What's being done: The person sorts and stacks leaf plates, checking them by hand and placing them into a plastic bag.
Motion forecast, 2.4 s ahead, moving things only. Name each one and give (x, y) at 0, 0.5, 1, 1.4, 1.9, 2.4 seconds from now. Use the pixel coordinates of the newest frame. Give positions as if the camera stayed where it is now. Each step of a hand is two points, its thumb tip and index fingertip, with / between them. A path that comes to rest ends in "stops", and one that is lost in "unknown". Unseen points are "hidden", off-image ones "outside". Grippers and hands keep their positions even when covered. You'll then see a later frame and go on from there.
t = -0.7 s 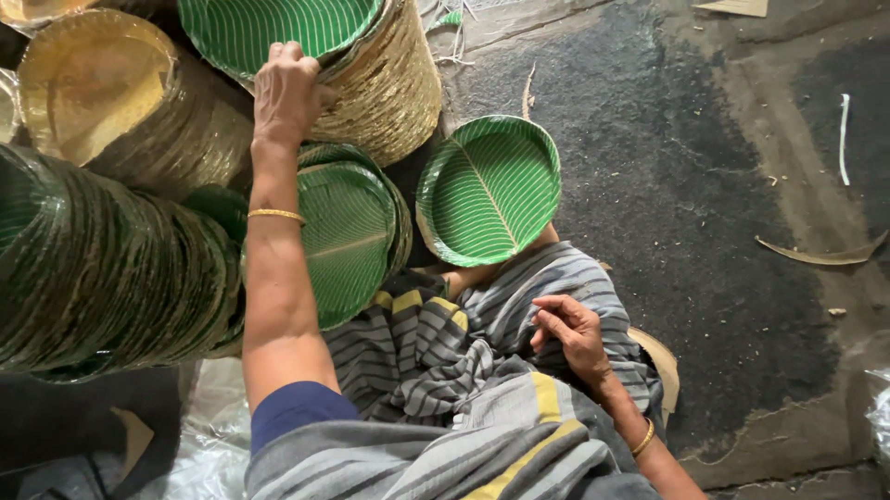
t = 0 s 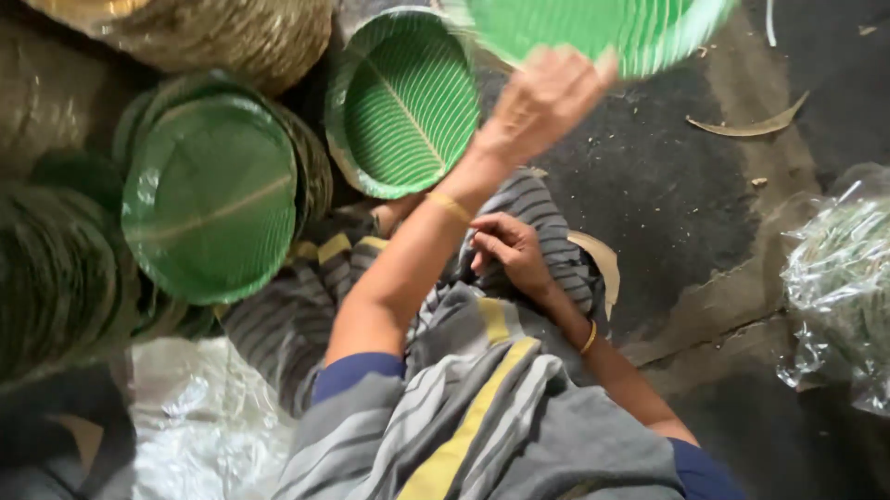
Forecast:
green leaf-pattern plate: (601, 19) (552, 118) stops
green leaf-pattern plate with tan underside: (405, 104) (398, 105) (348, 126) (387, 180) (447, 190) (503, 205)
green leaf-pattern plate: hidden hidden hidden hidden (517, 212) (653, 161)
left hand: (572, 87)/(584, 67) (430, 182)/(429, 170) (232, 179)/(249, 190) (394, 227)/(387, 233) (471, 290)/(457, 285) (403, 219)/(427, 197)
right hand: (480, 239)/(474, 232) (476, 243)/(468, 232) (471, 234)/(465, 224) (526, 217)/(508, 170) (571, 215)/(600, 154) (703, 226)/(737, 177)

